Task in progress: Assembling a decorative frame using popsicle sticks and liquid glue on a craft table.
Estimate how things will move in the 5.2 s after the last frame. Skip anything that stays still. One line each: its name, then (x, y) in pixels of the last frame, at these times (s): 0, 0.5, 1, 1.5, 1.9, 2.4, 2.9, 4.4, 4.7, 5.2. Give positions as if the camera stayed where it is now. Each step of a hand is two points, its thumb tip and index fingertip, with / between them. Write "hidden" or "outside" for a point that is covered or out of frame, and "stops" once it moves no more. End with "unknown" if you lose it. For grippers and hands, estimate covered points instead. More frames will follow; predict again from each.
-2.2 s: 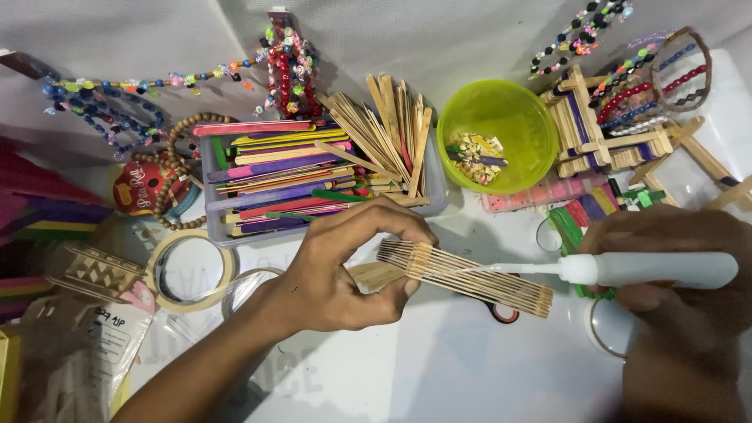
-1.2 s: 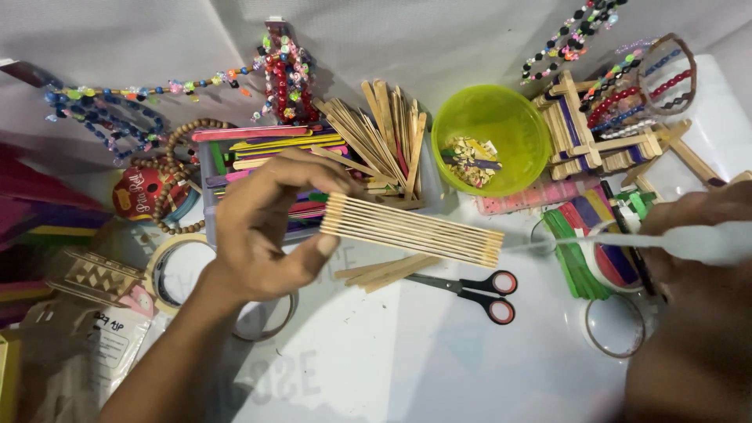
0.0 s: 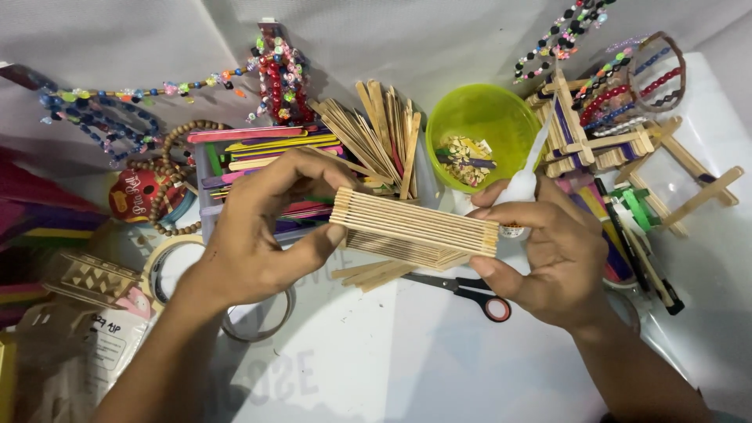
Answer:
square popsicle stick frame: (414, 229) (417, 273) (395, 285) (406, 294) (393, 288) (383, 280) (385, 278) (385, 277) (385, 278) (375, 275)
white glue bottle with long nozzle: (517, 197) (479, 235) (500, 231) (628, 241) (591, 248) (604, 259) (603, 267) (607, 277) (605, 277) (621, 230)
left hand: (341, 223)/(347, 191) (424, 278)/(421, 247) (398, 304)/(384, 274) (397, 306)/(389, 284) (391, 306)/(379, 281) (382, 289)/(362, 279) (384, 291)/(363, 275) (390, 293)/(366, 273) (389, 294)/(367, 273) (383, 290)/(360, 267)
right hand: (476, 259)/(489, 215) (438, 294)/(445, 240) (478, 266)/(464, 252) (595, 266)/(628, 238) (575, 281)/(575, 238) (583, 285)/(572, 265) (576, 288)/(578, 275) (576, 299)/(623, 291) (575, 298)/(612, 282) (623, 241)/(630, 209)

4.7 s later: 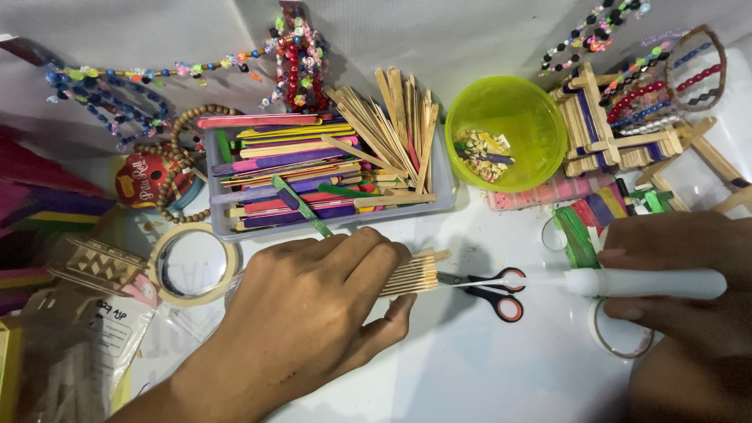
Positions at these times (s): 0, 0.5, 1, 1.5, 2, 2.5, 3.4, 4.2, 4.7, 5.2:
square popsicle stick frame: (404, 275) (394, 271) (388, 262) (395, 248) (420, 262) (446, 266) (433, 235) (427, 237) (474, 244) (480, 233)
white glue bottle with long nozzle: (644, 283) (670, 236) (584, 196) (555, 185) (561, 182) stops
plain wooden popsicle stick: hidden hidden hidden hidden (412, 270) (412, 270) (419, 262) (471, 211) (562, 164) hidden
left hand: (408, 291)/(386, 269) (402, 288)/(378, 263) (398, 281)/(362, 264) (384, 264)/(379, 217) (380, 255)/(402, 179) (387, 245)/(416, 205) (353, 233)/(354, 150) (338, 223)/(334, 178) (406, 268)/(418, 235) (422, 276)/(415, 219)
right hand: (601, 303)/(640, 287) (656, 245)/(668, 212) (582, 216)/(578, 184) (553, 192)/(562, 171) (590, 191)/(613, 124) (535, 284)/(536, 218) (475, 274)/(448, 253) (539, 240)/(522, 234) (536, 272)/(542, 215) (583, 264)/(565, 261)

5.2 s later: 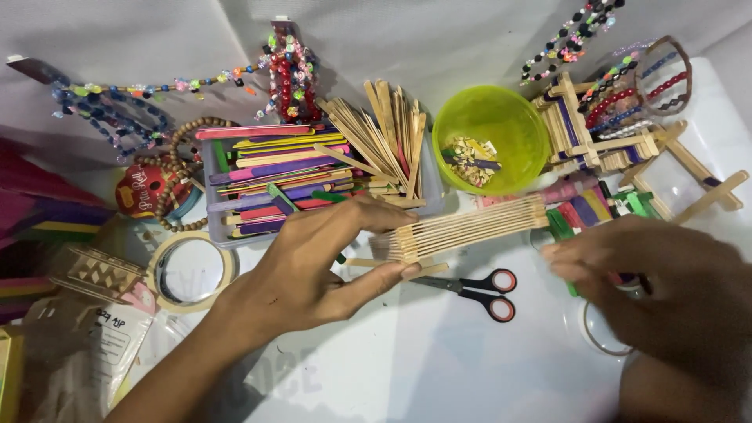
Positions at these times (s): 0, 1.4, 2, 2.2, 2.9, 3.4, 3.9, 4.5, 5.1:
square popsicle stick frame: (463, 231) (457, 259) (450, 259) (447, 261) (449, 258) (474, 247) (452, 249) stops
plain wooden popsicle stick: hidden (463, 253) (462, 230) (457, 232) (458, 246) (473, 266) (463, 256) stops
left hand: (410, 274)/(403, 220) (413, 266)/(407, 229) (396, 239)/(384, 221) (397, 242)/(383, 225) (390, 249)/(387, 222) (406, 275)/(402, 222) (398, 288)/(409, 257) stops
right hand: (564, 261)/(548, 259) (519, 261)/(507, 272) (507, 245)/(530, 251) (506, 240)/(512, 242) (530, 254)/(536, 248) (548, 257)/(554, 285) (522, 276)/(509, 265) (515, 283)/(501, 274) (513, 281)/(495, 280)

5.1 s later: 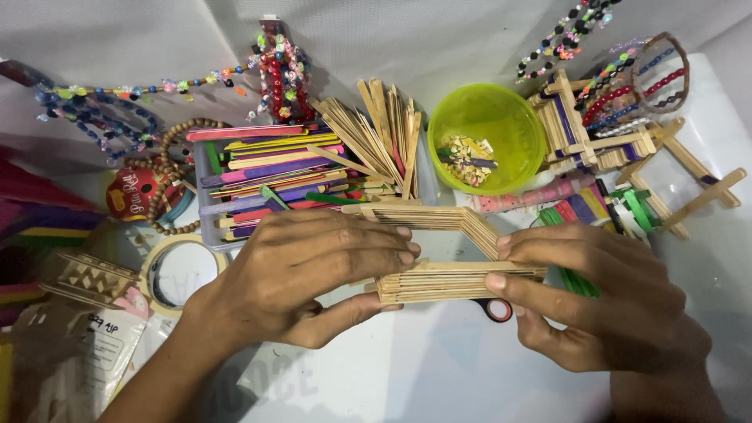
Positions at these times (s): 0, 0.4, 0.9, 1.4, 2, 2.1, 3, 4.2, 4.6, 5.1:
left hand: (391, 297)/(405, 264) (392, 298)/(401, 263) (394, 295)/(401, 262) (393, 297)/(400, 264) (395, 299)/(399, 266) (395, 299)/(399, 266) (389, 293)/(396, 260) (379, 296)/(381, 246) (369, 278)/(365, 222) (373, 268)/(373, 219)
right hand: (508, 285)/(490, 284) (511, 286)/(489, 290) (512, 288)/(484, 289) (508, 287)/(485, 294) (504, 290)/(485, 295) (507, 290)/(484, 296) (501, 302)/(482, 297) (520, 291)/(540, 236) (524, 278)/(544, 289) (541, 267)/(549, 260)

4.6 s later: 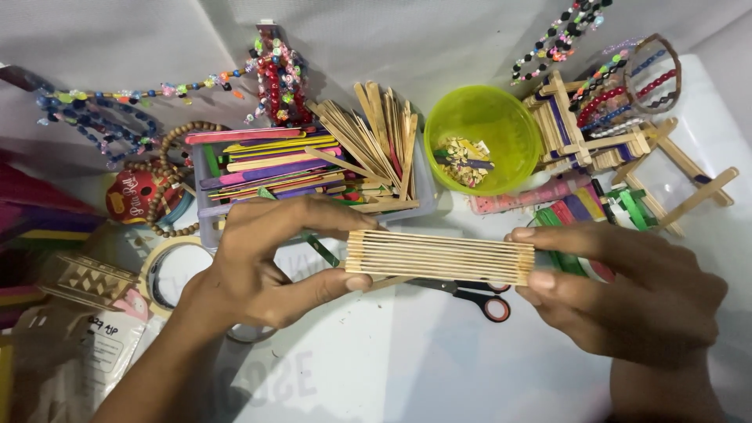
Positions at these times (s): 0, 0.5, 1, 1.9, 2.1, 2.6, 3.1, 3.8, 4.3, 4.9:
square popsicle stick frame: (439, 257) (441, 256) (449, 253) (452, 263) (448, 262) (437, 263) (437, 280) (438, 287) (451, 277) (460, 279)
white glue bottle with long nozzle: (530, 183) (530, 183) (530, 183) (530, 183) (530, 183) (530, 183) (530, 183) (554, 196) (565, 230) (627, 271)
left hand: (364, 277)/(360, 221) (369, 267)/(369, 219) (378, 280)/(375, 225) (375, 311)/(372, 269) (372, 308)/(377, 264) (374, 280)/(377, 236) (376, 291)/(380, 252) (395, 293)/(402, 260) (402, 295)/(418, 256) (402, 299)/(417, 258)
right hand: (518, 276)/(538, 286) (535, 265)/(543, 258) (520, 281)/(554, 206) (526, 275)/(540, 245) (523, 274)/(529, 251) (536, 324)/(524, 231) (557, 209)/(554, 189) (550, 211)/(551, 188) (549, 242)/(575, 220) (605, 281)/(603, 236)

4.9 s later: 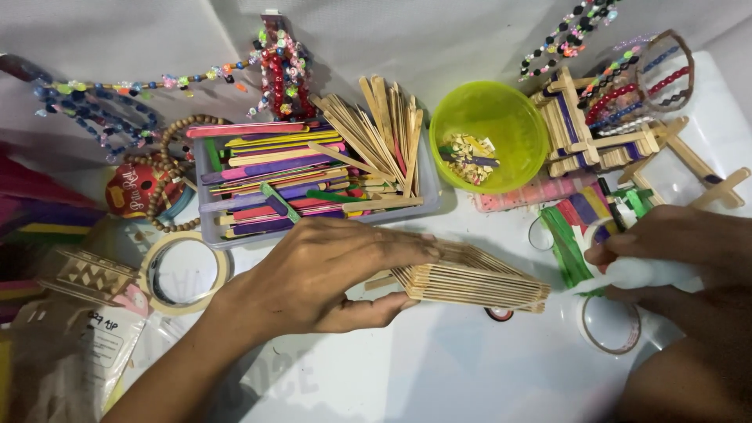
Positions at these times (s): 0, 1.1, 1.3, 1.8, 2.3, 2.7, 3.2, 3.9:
square popsicle stick frame: (470, 278) (458, 263) (456, 261) (456, 266) (456, 268) stops
white glue bottle with long nozzle: (646, 274) (624, 258) (630, 266) (628, 278) stops
left hand: (410, 299)/(426, 257) (410, 272)/(417, 235) (409, 269)/(416, 233) (410, 278)/(418, 238) stops
right hand: (614, 282)/(614, 236) (580, 287)/(582, 233) (588, 287)/(595, 235) (590, 305)/(593, 249) (587, 310)/(594, 254) (591, 304)/(595, 252) (593, 306)/(593, 251) (599, 345)/(588, 299)

